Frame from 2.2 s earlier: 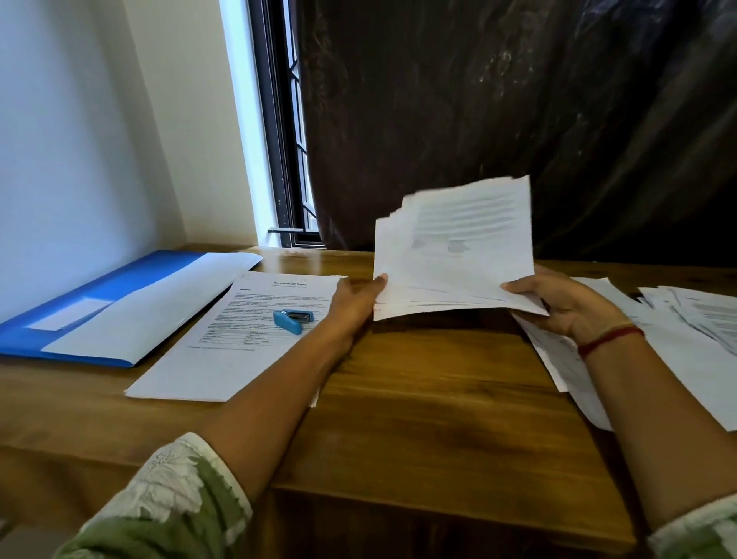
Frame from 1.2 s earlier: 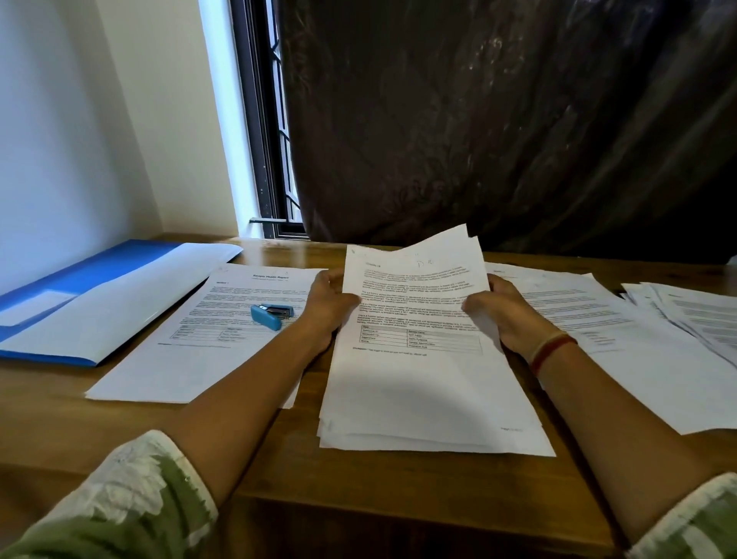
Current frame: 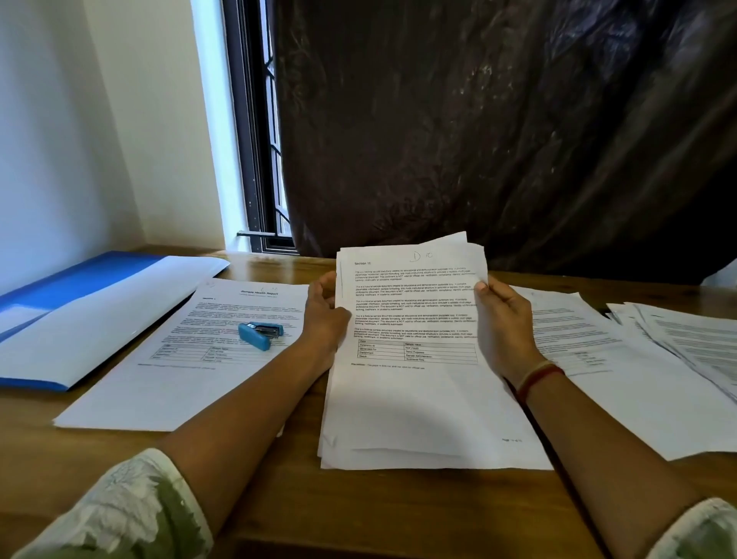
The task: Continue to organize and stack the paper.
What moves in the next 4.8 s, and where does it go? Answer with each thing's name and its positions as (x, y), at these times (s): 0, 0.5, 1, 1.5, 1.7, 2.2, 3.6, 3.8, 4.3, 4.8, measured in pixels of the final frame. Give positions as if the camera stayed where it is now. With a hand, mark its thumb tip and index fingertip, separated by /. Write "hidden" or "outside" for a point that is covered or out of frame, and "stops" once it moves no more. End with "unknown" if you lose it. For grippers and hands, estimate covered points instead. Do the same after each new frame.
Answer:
stack of printed papers: (419, 349) (413, 359) (415, 359) (420, 354) (420, 354) (421, 360) (416, 375) (417, 373) (416, 377) (423, 358)
left hand: (357, 300)/(343, 277) (356, 301)/(360, 296) (386, 294)/(373, 275) (368, 303)/(373, 290) (370, 309)/(372, 302) (376, 306)/(379, 302) (373, 300)/(380, 294) (375, 302)/(375, 295) (355, 294)/(365, 304) (368, 302)/(368, 298)
right hand: (475, 283)/(465, 274) (474, 292)/(450, 282) (479, 302)/(477, 288) (487, 303)/(484, 291) (486, 297)/(483, 286) (487, 291)/(471, 290) (482, 278)/(454, 288) (489, 269)/(456, 282) (473, 287)/(462, 289) (493, 277)/(502, 273)

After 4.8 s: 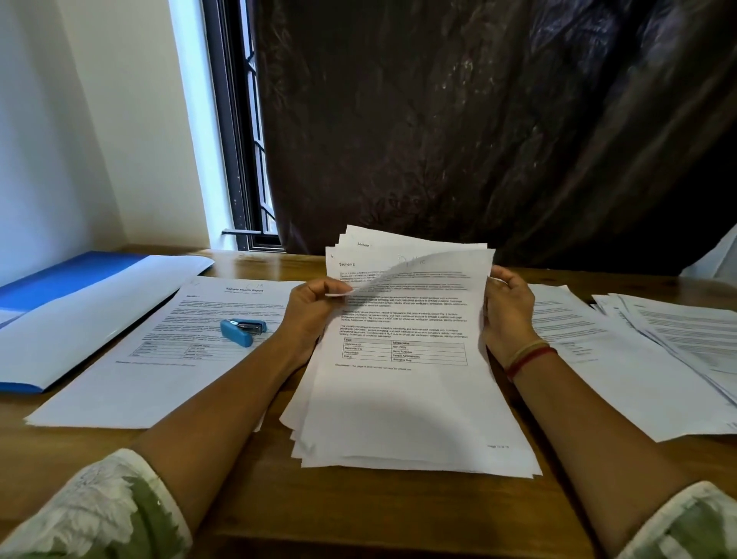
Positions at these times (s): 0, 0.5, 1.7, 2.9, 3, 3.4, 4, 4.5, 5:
stack of printed papers: (408, 352) (409, 364) (399, 366) (397, 354) (396, 354) (398, 347) (398, 360) stops
printed sheet: hidden (425, 246) (513, 177) (456, 278) (457, 281) (452, 283) hidden hidden hidden
left hand: (353, 297)/(352, 292) (354, 301)/(357, 301) (343, 304)/(343, 301) (332, 299)/(337, 290) (333, 300)/(338, 289) (332, 296)/(334, 284) (339, 285)/(349, 288) (345, 286)/(346, 282) (338, 290)/(343, 284)
right hand: (476, 269)/(485, 265) (486, 265)/(482, 271) (625, 151)/(619, 143) (474, 260)/(467, 261) (470, 262)/(463, 263) (462, 275)/(453, 273) (449, 279)/(450, 272) (454, 275)/(455, 282) (505, 259)/(494, 261)

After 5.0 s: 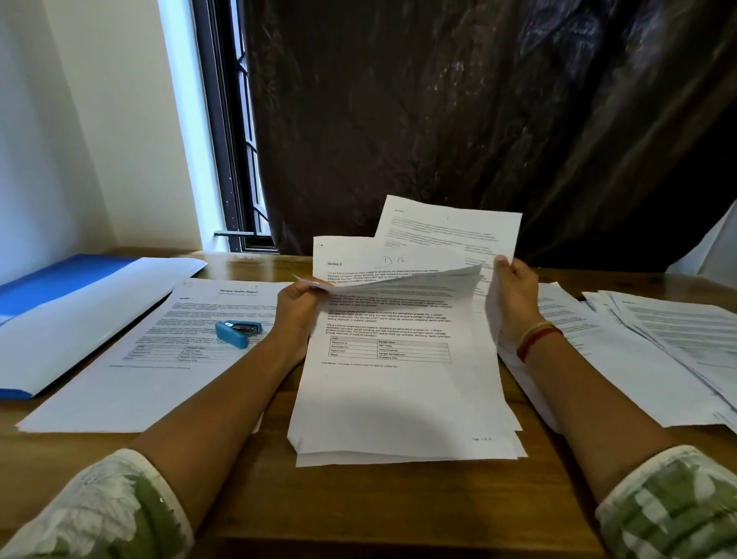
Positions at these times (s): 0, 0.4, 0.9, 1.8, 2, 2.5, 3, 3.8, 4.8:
stack of printed papers: (394, 355) (394, 358) (393, 364) (394, 362) (393, 361) (393, 357) (394, 352) (394, 368) (390, 374)
printed sheet: (461, 242) (449, 247) (546, 79) (443, 216) (431, 223) (426, 228) (392, 233) hidden hidden
printed title sheet: hidden hidden hidden hidden hidden hidden hidden (390, 236) (473, 221)
right hand: (497, 257)/(487, 259) (464, 291)/(467, 275) (624, 83)/(607, 77) (494, 211)/(485, 207) (483, 229)/(473, 224) (462, 268)/(457, 263) (445, 303)/(428, 290) (446, 273)/(445, 278) (533, 199)/(534, 199)

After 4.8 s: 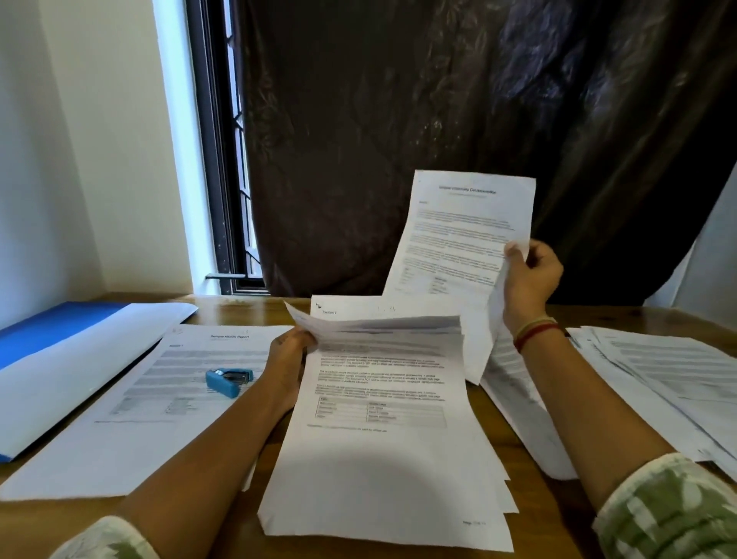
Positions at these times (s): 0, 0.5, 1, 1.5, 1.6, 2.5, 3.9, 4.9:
stack of printed papers: (383, 417) (383, 416) (384, 426) (386, 403) (385, 399) (391, 407) (392, 389) (391, 390)
printed title sheet: (458, 263) (492, 174) (432, 287) (431, 288) (434, 288) hidden hidden hidden
left hand: (323, 337)/(324, 339) (320, 336)/(327, 335) (317, 342)/(322, 332) (313, 347)/(313, 334) (312, 346)/(311, 334) (333, 345)/(323, 327) (329, 339)/(312, 316) (345, 342)/(333, 315)
right hand: (513, 243)/(513, 242) (563, 179)/(565, 175) (478, 250)/(477, 250) (440, 305)/(442, 304) (444, 301)/(443, 307) (424, 339)/(434, 306) (441, 321)/(449, 322) (437, 328)/(445, 312)

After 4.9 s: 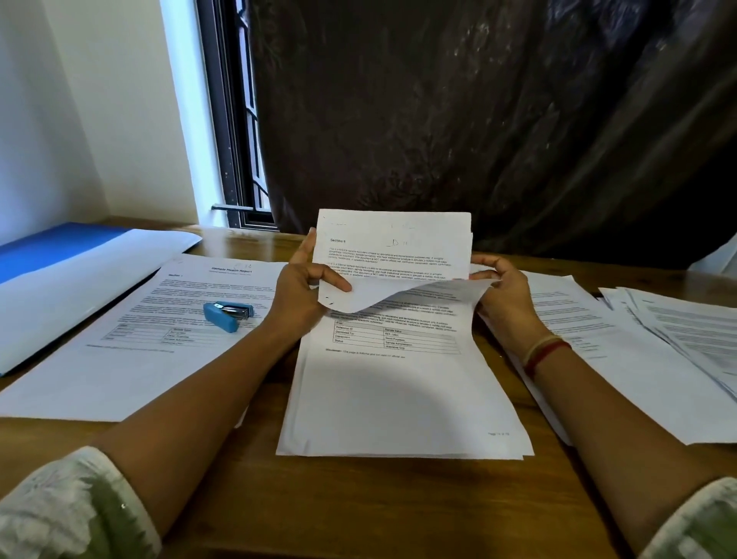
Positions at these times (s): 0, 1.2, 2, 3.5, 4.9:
stack of printed papers: (398, 340) (391, 347) (386, 339) (385, 344) (397, 304)
left hand: (352, 286)/(341, 256) (327, 263)/(339, 277) (332, 277)/(328, 261) (315, 256)/(328, 271) (335, 285)/(338, 268)
right hand: (455, 279)/(465, 262) (451, 273)/(450, 274) (463, 267)/(440, 269) (458, 270)/(433, 271) (444, 284)/(440, 270)

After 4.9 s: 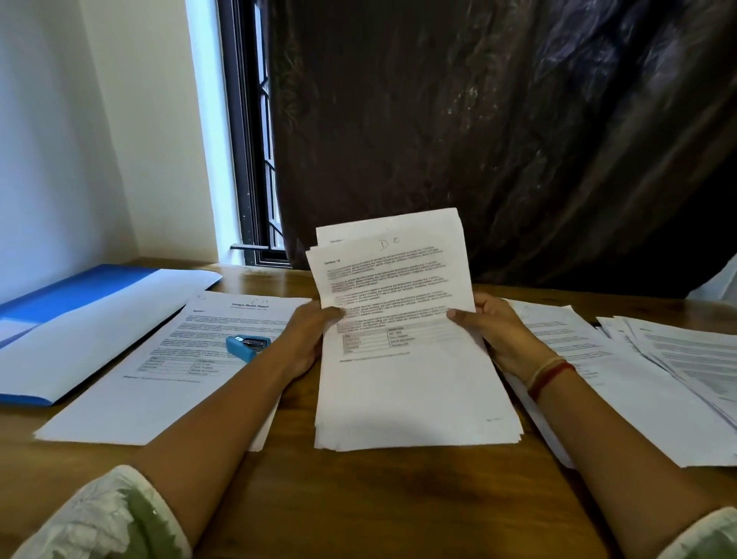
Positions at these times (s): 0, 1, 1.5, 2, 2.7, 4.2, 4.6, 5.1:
stack of printed papers: (403, 334) (408, 245) (415, 240) (416, 237) (424, 313) (394, 391) (399, 402) (405, 408)
left hand: (345, 317)/(348, 302) (364, 265)/(351, 233) (348, 285)/(350, 257) (342, 297)/(345, 269) (356, 331)/(361, 318) (324, 308)/(327, 288) (330, 303)/(334, 313) (333, 309)/(332, 313)
right hand: (446, 315)/(442, 302) (429, 271)/(472, 217) (455, 286)/(486, 248) (458, 294)/(467, 269) (480, 309)/(467, 306) (428, 348)/(421, 341) (420, 355)/(419, 332) (430, 352)/(420, 326)

